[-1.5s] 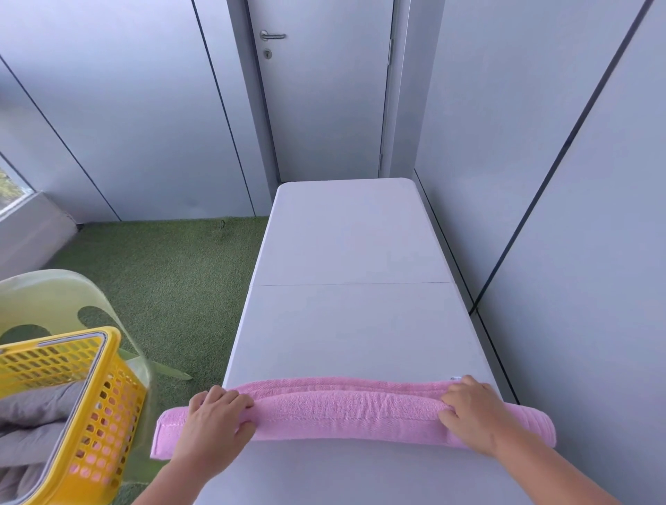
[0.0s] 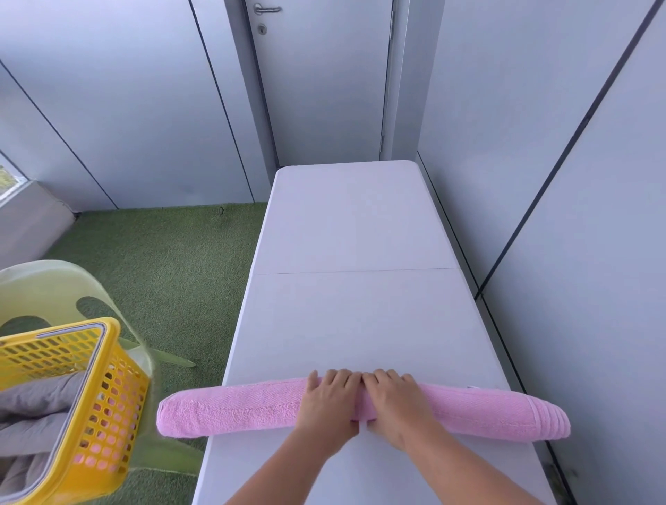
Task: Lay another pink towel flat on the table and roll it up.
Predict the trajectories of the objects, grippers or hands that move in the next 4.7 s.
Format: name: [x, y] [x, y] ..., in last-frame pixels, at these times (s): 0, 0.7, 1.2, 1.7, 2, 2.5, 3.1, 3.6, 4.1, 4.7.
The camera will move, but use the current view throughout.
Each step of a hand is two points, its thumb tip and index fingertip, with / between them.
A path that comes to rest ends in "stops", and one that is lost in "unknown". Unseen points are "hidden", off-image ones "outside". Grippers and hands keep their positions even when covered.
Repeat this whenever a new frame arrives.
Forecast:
pink towel: [362, 408] [353, 375] [355, 333] [367, 362] [376, 389] [377, 393] [319, 314] outside outside outside
left hand: [354, 425]/[360, 382] [247, 387]/[256, 351] [283, 374]/[272, 344] [358, 377]/[367, 402] [373, 398]/[375, 359] [328, 424]/[349, 354] [268, 362]/[268, 293] outside outside outside
right hand: [371, 432]/[369, 395] [465, 382]/[473, 367] [446, 373]/[458, 368] [350, 409]/[400, 352] [396, 440]/[386, 374] [426, 425]/[412, 363] [379, 321]/[354, 268] [4, 463]/outside outside outside

